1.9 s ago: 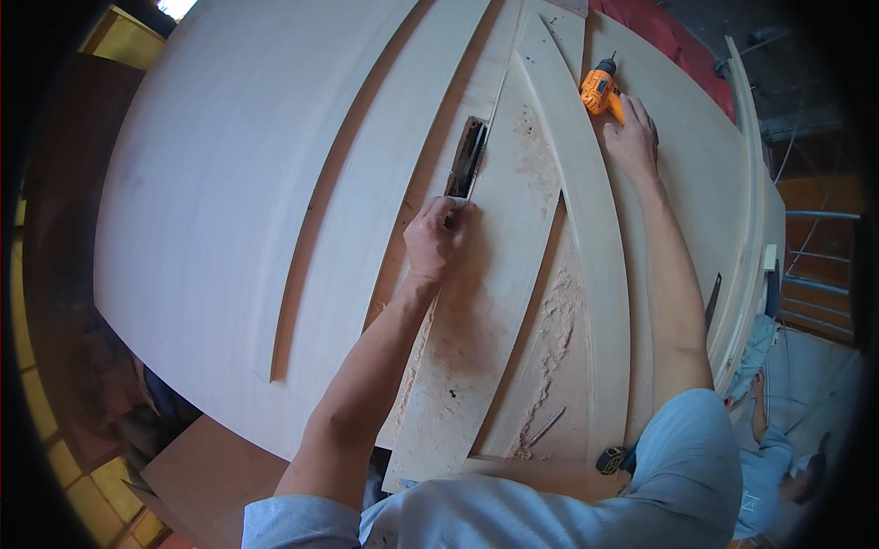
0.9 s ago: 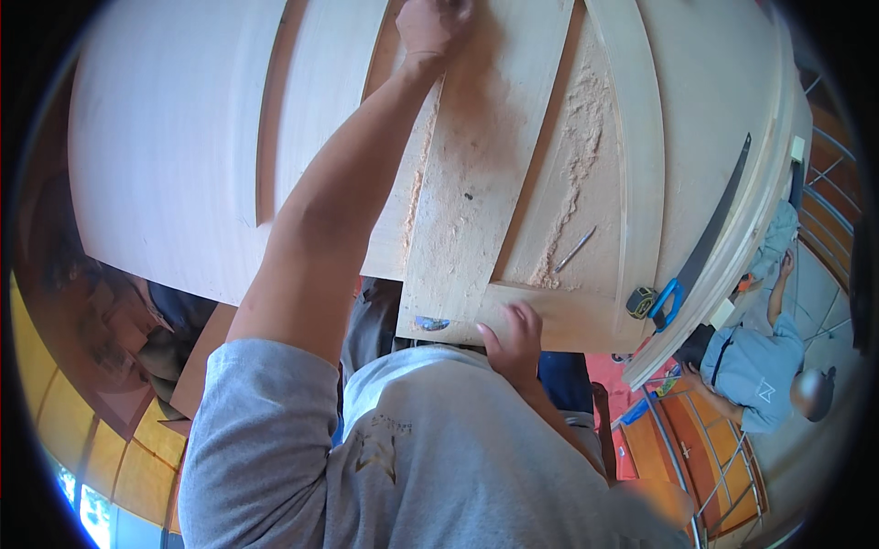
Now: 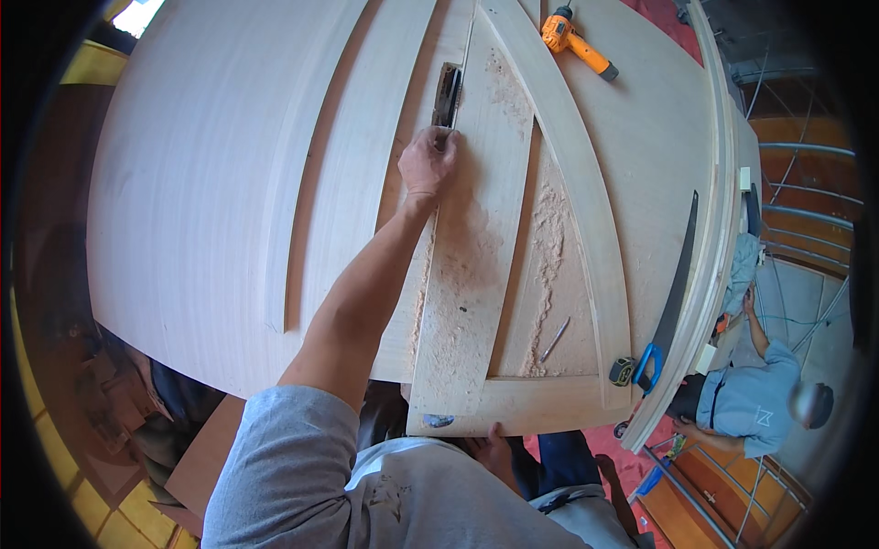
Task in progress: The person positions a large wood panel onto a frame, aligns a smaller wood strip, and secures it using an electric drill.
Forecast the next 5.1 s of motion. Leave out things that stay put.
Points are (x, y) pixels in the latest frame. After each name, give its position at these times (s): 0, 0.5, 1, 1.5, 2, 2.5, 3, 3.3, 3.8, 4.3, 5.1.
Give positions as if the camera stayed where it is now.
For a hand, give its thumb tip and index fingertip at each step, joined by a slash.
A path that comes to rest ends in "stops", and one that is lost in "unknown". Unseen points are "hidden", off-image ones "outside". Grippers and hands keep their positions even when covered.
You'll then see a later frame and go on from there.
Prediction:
thin wood strip: (464, 71) (465, 72) (464, 71) (464, 71) (472, 71) (467, 76) (460, 78) (471, 75) (441, 69) (456, 74) (448, 70)
left hand: (457, 135)/(447, 135) (457, 135)/(447, 135) (454, 134)/(448, 137) (453, 135)/(447, 138) (462, 137)/(454, 139) (456, 136)/(448, 139) (450, 138)/(442, 143) (454, 133)/(445, 135) (428, 129)/(421, 131) (439, 130)/(432, 134) (424, 132)/(423, 123)
right hand: (496, 425)/(488, 417) (494, 425)/(489, 417) (493, 425)/(488, 417) (495, 424)/(487, 417) (486, 432)/(480, 433) (583, 200)/(615, 191) (566, 194)/(603, 182) (568, 194)/(596, 182) (560, 179)/(595, 177) (570, 185)/(602, 185) (564, 179)/(596, 180)

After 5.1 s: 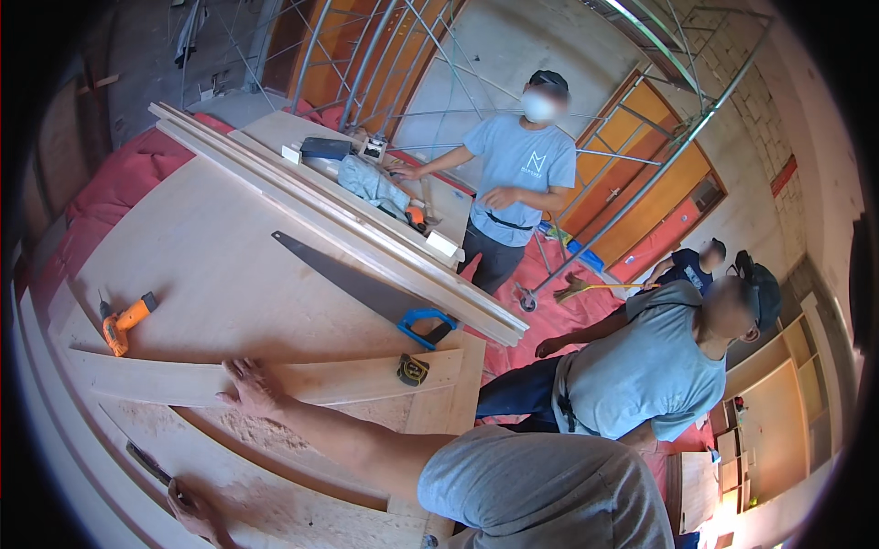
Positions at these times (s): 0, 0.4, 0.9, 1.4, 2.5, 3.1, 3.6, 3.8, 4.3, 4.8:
left hand: (178, 485)/(172, 481) (176, 479)/(171, 477) (178, 511)/(174, 498) outside outside outside outside outside outside unknown
right hand: (223, 394)/(231, 360) (229, 388)/(232, 356) (466, 499)/(465, 490) (525, 513)/(524, 509) (560, 538)/(540, 533) (488, 513)/(475, 505) (456, 514)/(446, 508) (463, 513)/(454, 508) (460, 505)/(450, 504) (452, 521)/(442, 520)

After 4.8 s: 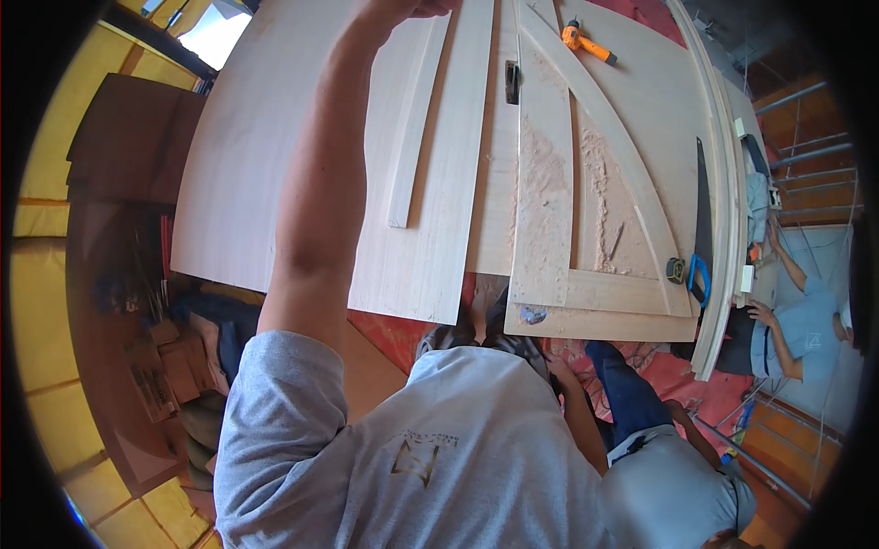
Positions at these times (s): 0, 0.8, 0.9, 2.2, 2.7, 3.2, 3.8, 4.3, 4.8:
orange cordless drill: (580, 41) (580, 41) (580, 41) (580, 41) (580, 41) (580, 41) (611, 52) (628, 19) outside
left hand: outside (535, 217)/(531, 210) (539, 210)/(534, 203) (549, 133)/(539, 131) (546, 121)/(538, 124) (551, 123)/(543, 126) (557, 130)/(547, 134) stops
right hand: (537, 360)/(534, 352) (548, 392)/(550, 391) (548, 390)/(549, 390) (632, 273)/(632, 270) (628, 239)/(626, 237) (620, 191)/(617, 187) (633, 65)/(632, 51) (622, 26)/(628, 23) (602, 2)/(604, 2)

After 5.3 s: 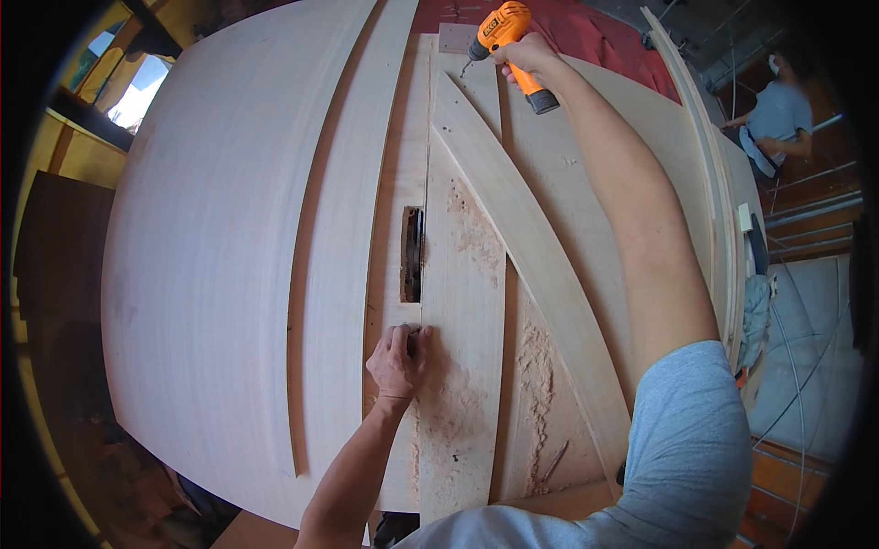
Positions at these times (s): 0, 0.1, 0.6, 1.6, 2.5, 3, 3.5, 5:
orange cordless drill: (507, 34) (505, 36) (507, 37) (504, 39) (487, 24) (490, 21) (484, 26) (576, 434)
left hand: (426, 331)/(412, 337) (426, 332)/(412, 338) (426, 331)/(413, 336) (426, 332)/(412, 337) (426, 330)/(418, 333) (427, 332)/(419, 334) (425, 332)/(417, 334) (429, 314)/(420, 311)
right hand: (493, 61)/(500, 59) (493, 62)/(500, 61) (494, 64)/(499, 61) (493, 66)/(499, 63) (480, 43)/(485, 38) (484, 47)/(488, 43) (484, 54)/(486, 48) (562, 444)/(580, 430)

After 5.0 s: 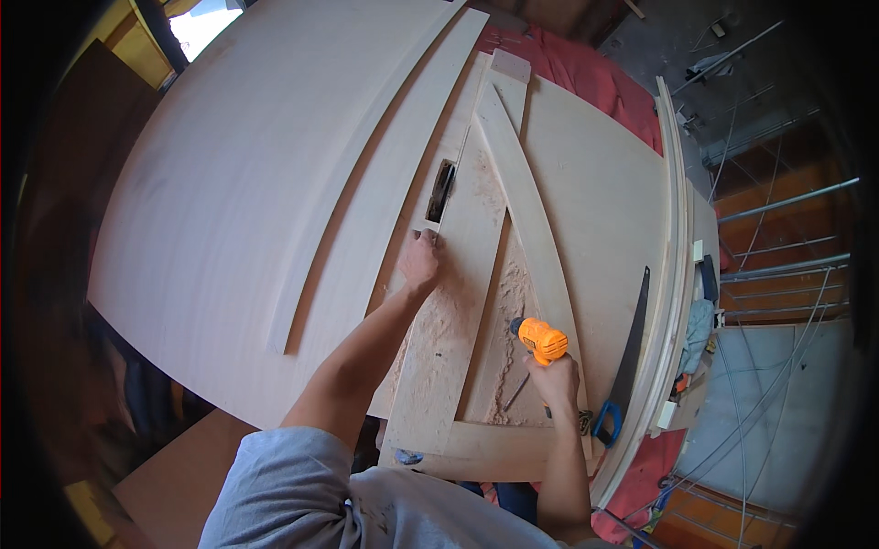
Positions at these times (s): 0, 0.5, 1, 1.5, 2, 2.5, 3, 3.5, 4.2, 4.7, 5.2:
orange cordless drill: (544, 343) (527, 299) (532, 292) (535, 292) (529, 291) (530, 292) (529, 295) stops
thin wood strip: (455, 176) (452, 169) (452, 172) (451, 195) (437, 234) (430, 272) (423, 291) (421, 287) (420, 294) (421, 286) (427, 269)
left hand: (440, 241)/(432, 239) (431, 236)/(427, 236) (439, 243)/(431, 235) (428, 257)/(426, 255) (416, 300)/(414, 299) (405, 345)/(405, 342) (398, 362)/(398, 358) (396, 358)/(399, 353) (399, 357)/(397, 353) (398, 348)/(398, 345) (403, 331)/(408, 326)
right hand: (529, 361)/(543, 356) (530, 328)/(537, 322) (533, 323)/(537, 318) (535, 323)/(539, 319) (535, 324)/(537, 318) (535, 324)/(537, 318) (533, 323)/(536, 322) stops

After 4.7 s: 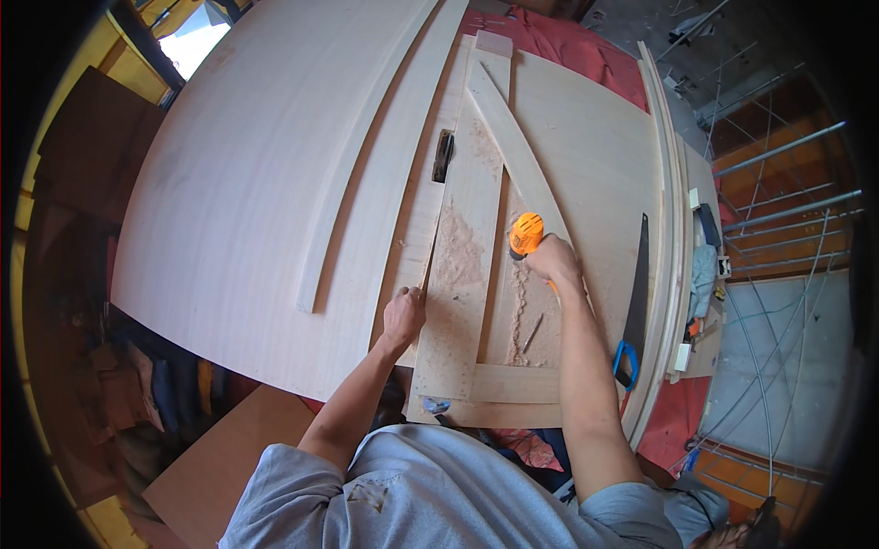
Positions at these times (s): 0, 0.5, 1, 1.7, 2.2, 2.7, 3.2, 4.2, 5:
orange cordless drill: (526, 236) (527, 236) (534, 248) (518, 310) (510, 302) (502, 289) (498, 287) (476, 281) (476, 282)
thin wood strip: (434, 240) (438, 225) (436, 230) (435, 246) (435, 245) (435, 243) (436, 242) (432, 239) (438, 216)
left hand: (418, 300)/(418, 297) (422, 284)/(425, 280) (430, 288)/(426, 274) (431, 305)/(426, 300) (430, 304)/(426, 300) (431, 305)/(426, 300) (431, 303)/(427, 298) (426, 295)/(423, 294) (432, 262)/(425, 260)
right hand: (533, 259)/(539, 258) (534, 259)/(541, 257) (532, 272)/(540, 275) (500, 332)/(507, 331) (495, 326)/(501, 324) (497, 320)/(503, 318) (497, 319)/(499, 315) (490, 312)/(491, 308) (490, 309)/(491, 306)

